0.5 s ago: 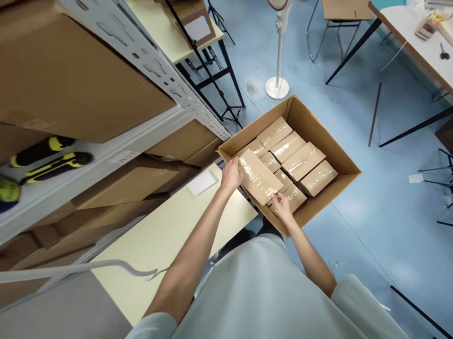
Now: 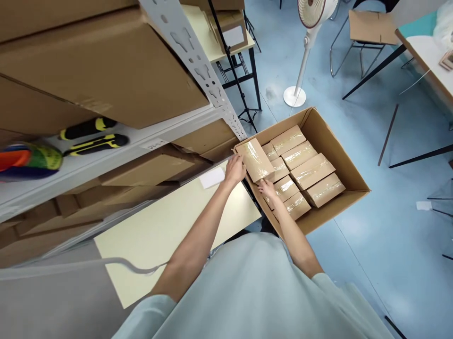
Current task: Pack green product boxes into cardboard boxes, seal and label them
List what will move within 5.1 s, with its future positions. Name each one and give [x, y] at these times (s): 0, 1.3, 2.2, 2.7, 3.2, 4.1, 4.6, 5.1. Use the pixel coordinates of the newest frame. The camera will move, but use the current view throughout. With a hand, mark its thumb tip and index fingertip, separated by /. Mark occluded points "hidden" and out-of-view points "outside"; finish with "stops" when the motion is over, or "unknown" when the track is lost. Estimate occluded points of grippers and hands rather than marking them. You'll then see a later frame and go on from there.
small taped cardboard parcel: [255, 160] [247, 173] stops
left hand: [243, 166]/[244, 156] outside outside outside outside outside outside/[300, 337] unknown

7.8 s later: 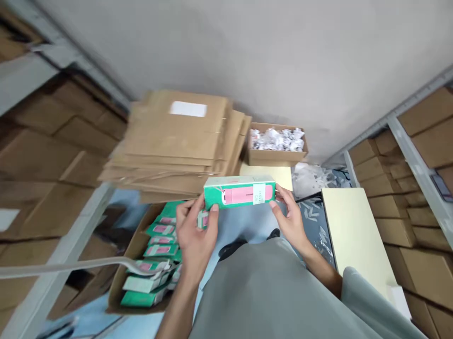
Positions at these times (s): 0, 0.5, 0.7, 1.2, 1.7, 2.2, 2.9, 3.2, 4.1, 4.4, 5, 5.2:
green and pink product box: [239, 192] [360, 197] [374, 212] [391, 235] [388, 244] [388, 242] [370, 224] [369, 223] [370, 228] [371, 231] [376, 234] [372, 231]
left hand: [215, 207]/[209, 196] [357, 188]/[353, 180] [375, 198]/[374, 192] [398, 220]/[406, 218] [409, 233]/[413, 236] [400, 237]/[387, 227] [379, 227]/[369, 219] [373, 216]/[364, 213] [372, 231]/[362, 222] [375, 229]/[363, 223] [381, 233]/[368, 232] [376, 234]/[363, 227]
right hand: [272, 204]/[274, 184] [376, 220]/[387, 213] [383, 231]/[401, 232] [383, 253]/[407, 260] [377, 251]/[377, 257] [400, 255]/[382, 249] [367, 224]/[372, 231] [370, 222]/[365, 227] [372, 224]/[383, 235] [376, 231]/[381, 237] [385, 239]/[382, 238] [383, 236]/[382, 240]

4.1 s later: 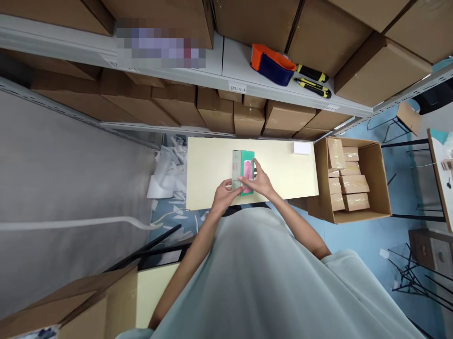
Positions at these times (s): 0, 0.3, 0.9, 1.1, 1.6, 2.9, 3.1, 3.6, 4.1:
green and pink product box: [243, 172] [248, 170] [253, 171] [249, 171] [250, 172] [255, 179] [256, 179] [254, 175] [260, 178]
left hand: [246, 186]/[236, 181] [244, 183]/[238, 180] [250, 186]/[249, 183] [250, 186]/[242, 181] [246, 185]/[240, 181] [247, 192]/[246, 186] [250, 194]/[250, 187] [254, 191]/[243, 182] [255, 194]/[253, 187]
right hand: [239, 178]/[252, 158] [247, 175]/[255, 158] [256, 175]/[255, 161] [253, 173]/[259, 159] [249, 175]/[258, 156] [257, 168]/[258, 158] [261, 167]/[261, 158] [256, 166]/[264, 151] [262, 170]/[265, 157]

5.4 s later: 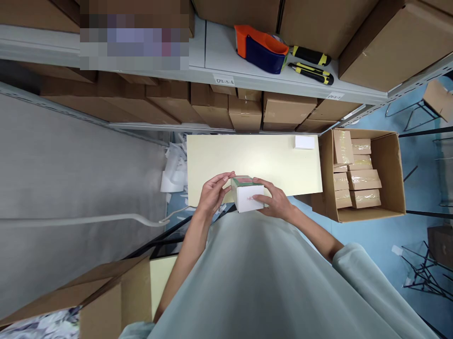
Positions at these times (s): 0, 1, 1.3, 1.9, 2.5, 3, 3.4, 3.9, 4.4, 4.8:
green and pink product box: [247, 192] [241, 177] [225, 169] [196, 155] stops
left hand: [229, 176]/[230, 176] [227, 186]/[228, 179] [206, 183]/[207, 180] [192, 173]/[192, 170] [150, 195]/[160, 192] [119, 295]/[141, 272] outside outside outside outside
right hand: [253, 204]/[249, 197] [250, 164]/[252, 171] [229, 155]/[236, 156] [190, 144]/[194, 136] [188, 171]/[194, 163] [170, 248]/[172, 236] outside outside outside outside

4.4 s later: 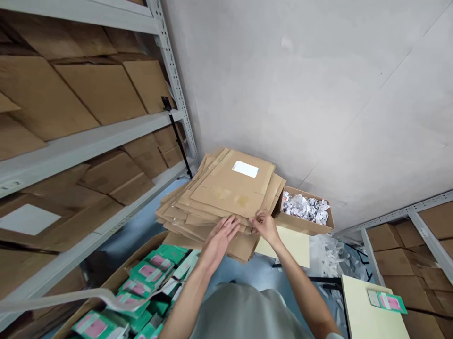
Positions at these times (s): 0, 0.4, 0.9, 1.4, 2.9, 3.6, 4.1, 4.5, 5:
foldable cardboard box with white label: [234, 184] [235, 180] [237, 182] [251, 187] outside outside outside outside outside
left hand: [228, 224]/[229, 218] [234, 216]/[232, 213] [235, 218]/[234, 215] [256, 214]/[253, 210] [416, 327]/[406, 323] outside/[423, 332] outside outside outside
right hand: [248, 218]/[255, 217] [255, 218]/[255, 210] [259, 220]/[257, 222] [262, 249]/[262, 245] outside outside outside outside outside

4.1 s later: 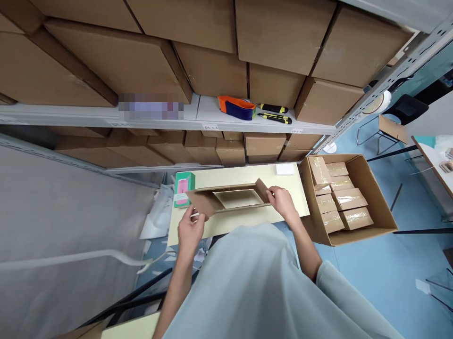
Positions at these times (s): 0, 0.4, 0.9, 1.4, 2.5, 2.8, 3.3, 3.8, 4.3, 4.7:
foldable cardboard box with white label: [234, 198] [246, 199] [245, 197] [245, 195] [244, 199] stops
left hand: [203, 214]/[201, 204] [215, 214]/[217, 202] [219, 211]/[214, 198] [226, 212]/[223, 198] [224, 207]/[217, 196] [228, 197]/[218, 190] [232, 196]/[217, 184] [232, 196]/[218, 184] stops
right hand: [268, 191]/[267, 197] [274, 192]/[273, 195] [270, 185]/[272, 182] [263, 170]/[264, 169] [267, 186]/[266, 189] [263, 187]/[266, 189] [258, 194]/[264, 188] [257, 192]/[263, 188] [258, 190]/[267, 180] [261, 190]/[268, 180]

